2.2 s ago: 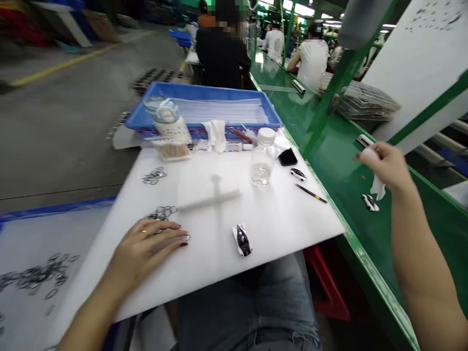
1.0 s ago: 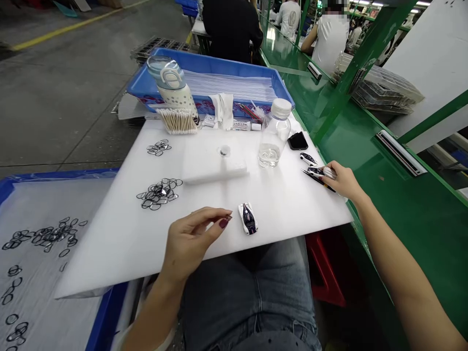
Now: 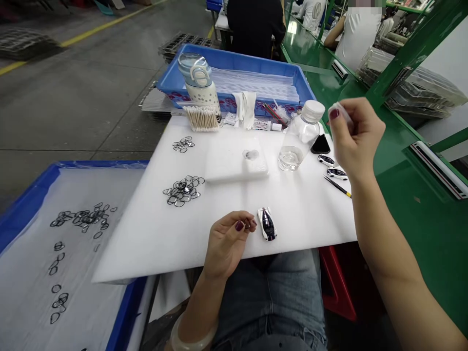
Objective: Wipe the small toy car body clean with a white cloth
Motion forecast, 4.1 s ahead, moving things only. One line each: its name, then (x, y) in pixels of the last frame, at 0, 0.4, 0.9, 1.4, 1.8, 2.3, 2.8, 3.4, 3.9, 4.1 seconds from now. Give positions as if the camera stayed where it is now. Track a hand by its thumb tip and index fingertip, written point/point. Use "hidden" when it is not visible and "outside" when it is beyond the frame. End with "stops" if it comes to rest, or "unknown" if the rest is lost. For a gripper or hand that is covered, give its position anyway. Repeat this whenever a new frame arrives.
white cloth: (339, 114) (319, 114) (350, 151) (333, 126) (259, 205) (256, 210) (265, 221) (317, 210) (341, 210) (294, 217)
small thin trim ring: (253, 221) (251, 220) (246, 224) (240, 222) (237, 223) (242, 222) (245, 222) (263, 226) (267, 229) (271, 229)
left hand: (245, 221)/(250, 217) (243, 221)/(250, 217) (236, 224)/(245, 219) (231, 226)/(239, 218) (231, 225)/(237, 218) (238, 223)/(239, 219) (240, 223)/(241, 219) (260, 228)/(259, 223) (263, 232)/(267, 229) (269, 231)/(272, 226)
right hand: (335, 109)/(331, 117) (310, 118)/(318, 97) (359, 115)/(346, 124) (340, 87)/(346, 102) (260, 211)/(256, 213) (260, 217)/(256, 216) (271, 225)/(262, 227) (335, 198)/(332, 207) (359, 198)/(352, 209) (285, 217)/(286, 223)

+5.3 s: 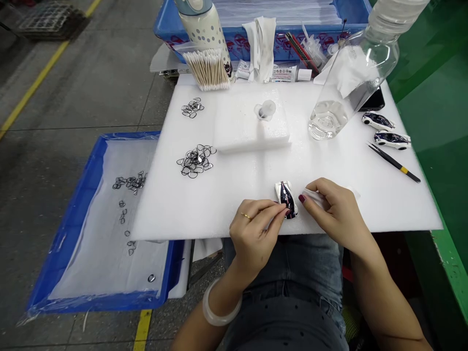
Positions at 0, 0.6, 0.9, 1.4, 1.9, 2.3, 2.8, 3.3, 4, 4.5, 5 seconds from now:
white cloth: (315, 198) (311, 199) (311, 198) (310, 198) (311, 198) (311, 198) (312, 198) (344, 198) (341, 197) (342, 198) (337, 205)
left hand: (283, 207)/(286, 206) (283, 203)/(285, 188) (285, 203)/(285, 188) (284, 203)/(285, 190) (281, 210)/(286, 190) (281, 205)/(286, 191) (280, 207)/(286, 187) (288, 209)/(288, 196) stops
right hand: (304, 197)/(306, 201) (298, 199)/(303, 204) (297, 198)/(301, 203) (296, 197)/(304, 203) (294, 197)/(304, 202) (296, 198)/(304, 202) (298, 197)/(305, 202) (307, 210)/(299, 207) (303, 210)/(296, 206) (303, 210)/(298, 207) (299, 216)/(295, 215)

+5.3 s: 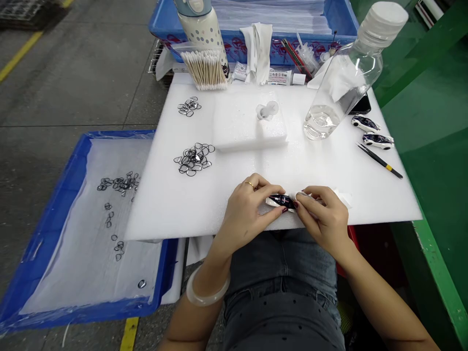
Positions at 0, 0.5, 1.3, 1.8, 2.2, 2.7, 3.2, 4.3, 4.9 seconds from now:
black and white toy car body: (281, 202) (282, 202) (281, 202) (282, 203) (284, 202) (283, 201) (284, 204) (350, 185) outside
white cloth: (335, 198) (309, 201) (338, 197) (334, 201) (327, 199) (333, 196) (310, 192) (310, 155) (310, 155)
left hand: (282, 205)/(285, 193) (284, 204)/(284, 193) (284, 204)/(283, 193) (281, 204)/(283, 192) (281, 205)/(283, 189) (281, 202)/(283, 188) (280, 206)/(281, 191) (256, 197)/(243, 213) (261, 201)/(254, 216)
right hand: (299, 202)/(295, 198) (298, 202)/(296, 198) (299, 203)/(295, 200) (299, 211)/(291, 208) (317, 209)/(308, 209) (302, 211)/(298, 204) (317, 196)/(308, 191) (336, 185)/(343, 157) (385, 148)/(395, 126)

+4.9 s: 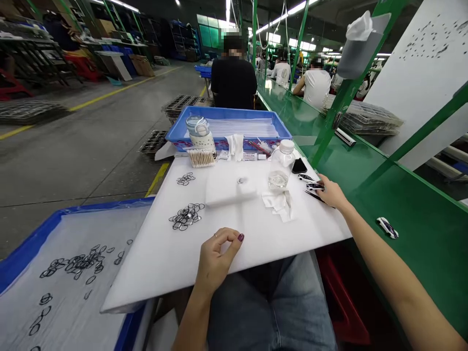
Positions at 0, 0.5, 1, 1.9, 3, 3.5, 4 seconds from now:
black and white toy car body: (314, 186) (248, 234) (259, 239) (258, 230) (256, 231) (256, 231) (259, 241)
clear plastic syringe: (242, 182) (242, 182) (262, 172) (275, 200) (273, 205) (270, 207) hidden
left hand: (240, 236)/(235, 251) (247, 246)/(251, 222) (259, 245)/(258, 223) (256, 236)/(259, 225) (256, 235)/(259, 224) (257, 235)/(259, 225) (258, 249)/(259, 226)
right hand: (320, 190)/(321, 177) (253, 214)/(247, 209) (245, 180)/(241, 184) (268, 192)/(274, 215) (270, 193)/(274, 217) (279, 189)/(273, 219) unknown

